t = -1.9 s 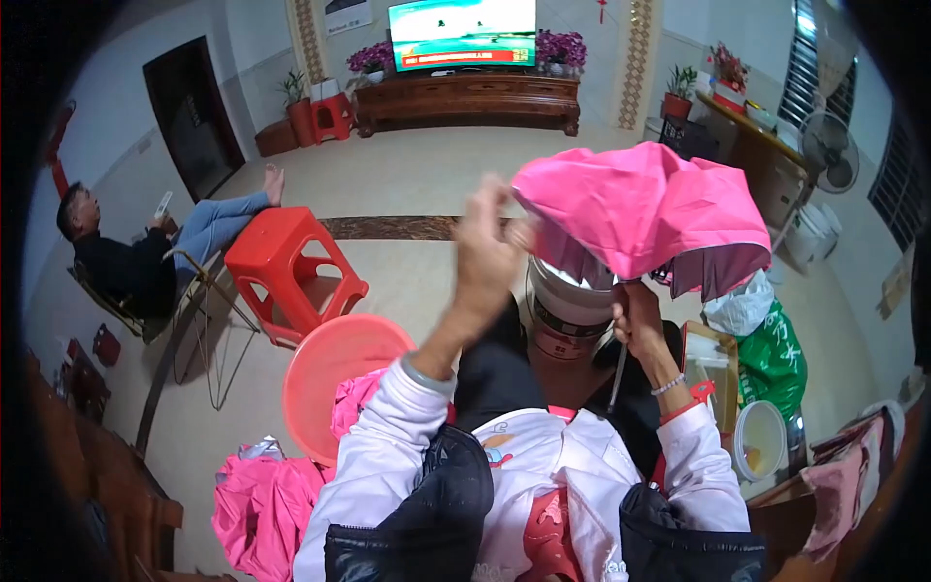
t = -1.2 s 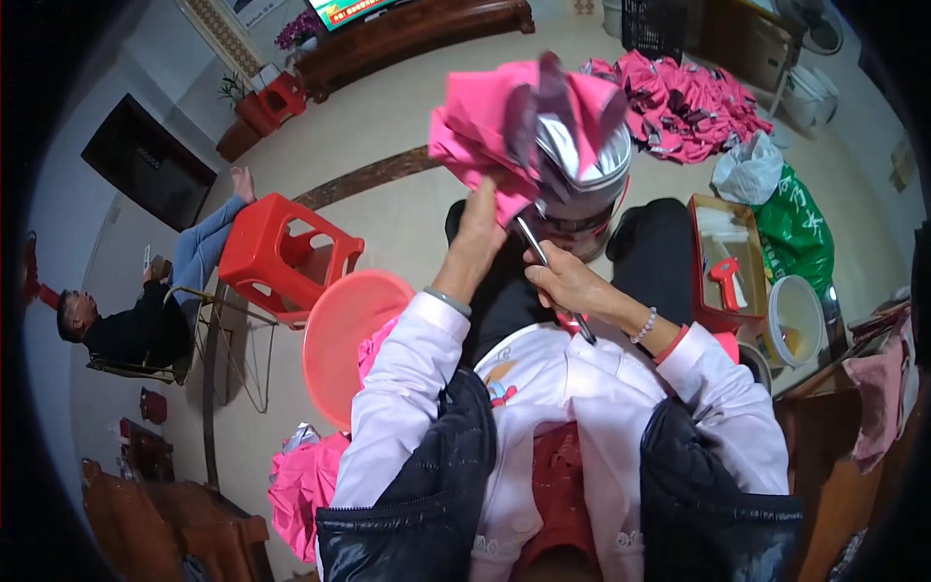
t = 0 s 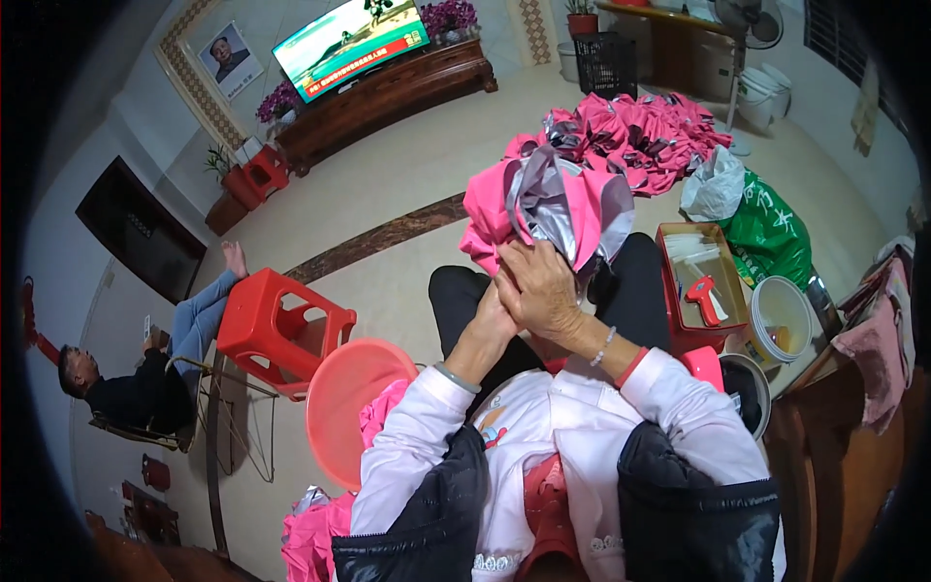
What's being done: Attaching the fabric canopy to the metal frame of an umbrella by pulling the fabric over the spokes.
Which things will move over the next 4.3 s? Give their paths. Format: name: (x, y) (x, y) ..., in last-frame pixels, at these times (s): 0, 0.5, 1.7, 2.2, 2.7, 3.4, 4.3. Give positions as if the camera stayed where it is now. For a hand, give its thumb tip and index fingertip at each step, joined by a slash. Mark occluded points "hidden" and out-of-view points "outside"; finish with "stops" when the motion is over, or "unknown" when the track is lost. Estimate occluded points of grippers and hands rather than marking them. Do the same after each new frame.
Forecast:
pink folding umbrella with silver lining: (547, 211) (542, 225) (542, 315) (557, 309) (563, 128) hidden hidden
pink folding umbrella with silver lining: (381, 410) (381, 410) (381, 410) (381, 410) (381, 410) (381, 410) (419, 426)
left hand: (504, 256)/(524, 254) (539, 263)/(542, 263) (530, 266)/(537, 258) (559, 302)/(565, 299) (520, 276)/(532, 283) (571, 308)/(568, 328) (374, 429)/(378, 443)
right hand: (503, 278)/(507, 250) (585, 175)/(602, 143) (544, 309)/(547, 267) (551, 342)/(547, 318) (597, 162)/(592, 136) (619, 228)/(623, 222) (632, 228)/(636, 227)

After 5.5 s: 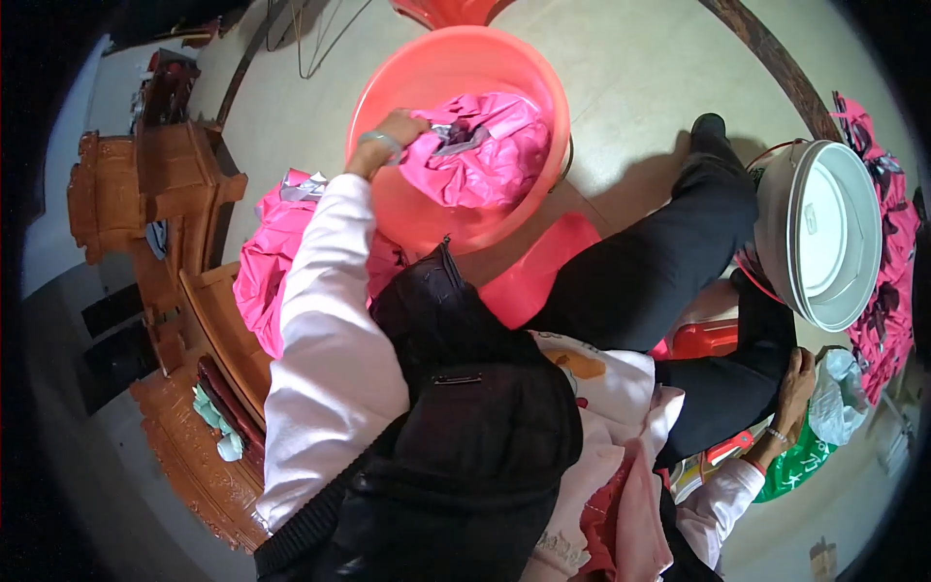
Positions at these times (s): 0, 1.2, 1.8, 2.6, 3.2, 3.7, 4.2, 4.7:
pink folding umbrella with silver lining: (477, 148) (737, 422) (742, 341) (736, 315) (706, 310) (741, 345) (710, 427) (732, 503)
left hand: (427, 128)/(424, 129) (842, 422)/(848, 426) (828, 463)/(830, 465) (766, 418)/(781, 426) (665, 298)/(679, 285) (705, 340)/(731, 330) (663, 383)/(716, 357) (748, 280)/(808, 279)
right hand: (799, 350)/(801, 348) (714, 218)/(719, 214) (675, 239)/(660, 240) (726, 296)/(721, 276) (728, 315)/(734, 282) (772, 295)/(764, 307) (860, 446)/(855, 446) (791, 366)/(799, 358)

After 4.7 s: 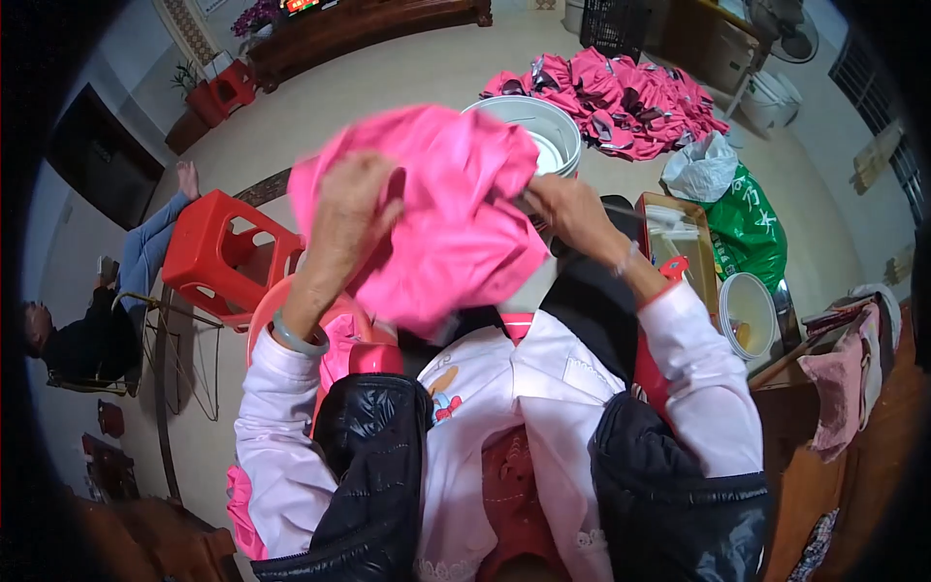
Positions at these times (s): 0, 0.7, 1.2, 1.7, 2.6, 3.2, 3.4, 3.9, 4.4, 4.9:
pink folding umbrella with silver lining: (429, 211) (551, 25) outside (595, 20) (575, 15) outside outside outside outside (507, 115)
left hand: (392, 210)/(390, 174) (527, 239)/(544, 241) (537, 230)/(555, 232) (517, 227)/(522, 231) (547, 219)/(569, 213) (547, 273)/(562, 252) (551, 295)/(572, 273) (576, 262)/(604, 243) (484, 237)/(491, 239) (491, 240)/(505, 244)
right hand: (537, 197)/(535, 189) (536, 93)/(525, 102) (565, 72)/(554, 78) (574, 71)/(567, 80) (554, 23)/(553, 32) outside outside (627, 1)/outside outside (515, 273)/(505, 251)

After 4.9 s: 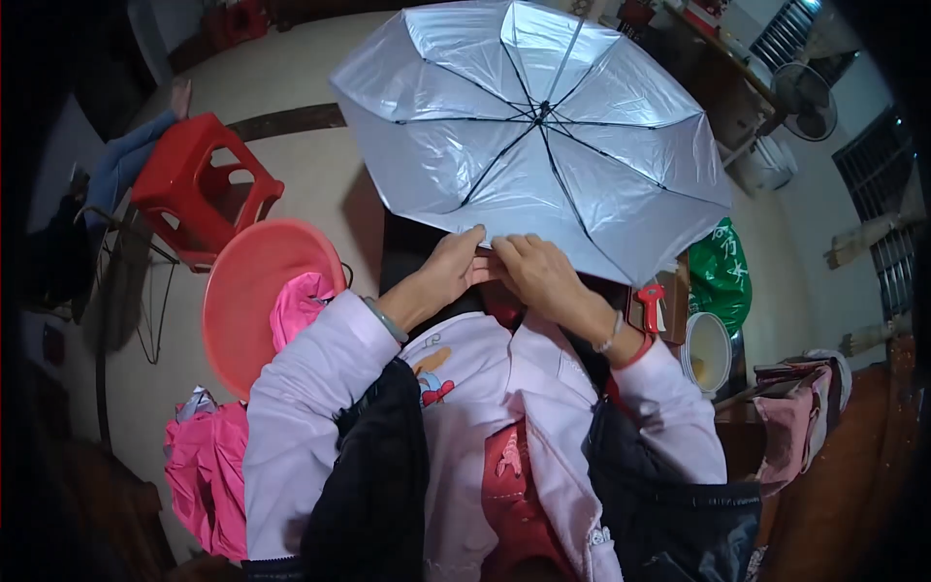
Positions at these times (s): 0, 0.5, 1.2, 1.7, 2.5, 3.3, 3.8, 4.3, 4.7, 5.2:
pink folding umbrella with silver lining: (540, 118) (567, 127) (568, 125) (549, 127) (549, 119) (544, 141) (536, 201) (536, 132) stops
left hand: (488, 233)/(499, 241) (478, 232)/(481, 244) (454, 209)/(461, 217) (508, 287)/(513, 273) (496, 244)/(494, 228) (469, 256)/(473, 246) (495, 282)/(491, 275) (529, 297)/(553, 282) (518, 282)/(505, 274) (522, 294)/(516, 281)
right hand: (506, 272)/(502, 248) (522, 287)/(524, 274) (576, 295)/(577, 291) (562, 297)/(561, 291) (621, 271)/(621, 271) (615, 266)/(617, 267) (546, 299)/(544, 291) (549, 304)/(551, 298) (568, 299)/(567, 294) (548, 303)/(554, 299)

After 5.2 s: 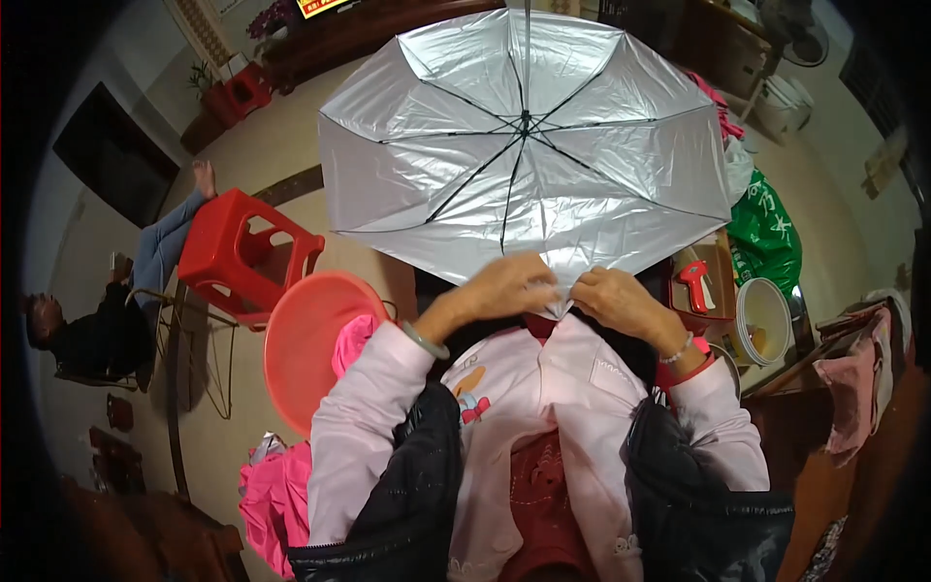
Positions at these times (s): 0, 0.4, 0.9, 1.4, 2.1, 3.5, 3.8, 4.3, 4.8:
pink folding umbrella with silver lining: (525, 131) (541, 120) (542, 126) (544, 125) (532, 123) (539, 122) (529, 129) (506, 152) (488, 124)
left hand: (552, 300)/(545, 289) (494, 274)/(491, 268) (515, 289)/(520, 261) (461, 248)/(458, 250) (498, 276)/(504, 272) (432, 252)/(439, 247) (461, 247)/(476, 231) (542, 289)/(541, 282) (552, 289)/(543, 285)
right hand: (582, 303)/(588, 298) (620, 265)/(624, 258) (586, 286)/(593, 285) (663, 251)/(665, 247) (621, 259)/(624, 258) (695, 239)/(695, 227) (610, 270)/(612, 265) (576, 286)/(578, 280) (571, 290)/(567, 280)

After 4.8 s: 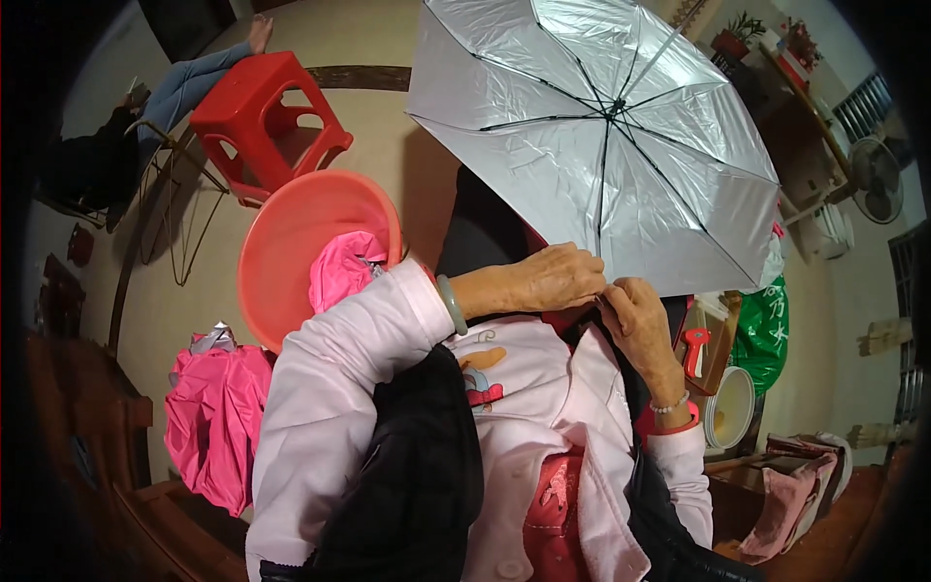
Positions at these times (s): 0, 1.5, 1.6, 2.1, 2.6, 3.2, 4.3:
pink folding umbrella with silver lining: (611, 113) (638, 123) (639, 125) (646, 129) (631, 116) (619, 106) (630, 111)
red tagging gun: (695, 343) (695, 343) (695, 343) (695, 343) (695, 343) (695, 343) (740, 342)
left hand: (592, 297)/(586, 289) (570, 271)/(556, 263) (569, 259)/(551, 246) (552, 210)/(547, 207) (546, 224)/(537, 219) (547, 226)/(537, 221) (551, 230)/(541, 228)
right hand: (608, 307)/(612, 296) (683, 304)/(685, 300) (699, 301)/(700, 300) (691, 306)/(690, 311) (705, 319)/(713, 306) (715, 318)/(737, 301) (725, 340)/(731, 343)

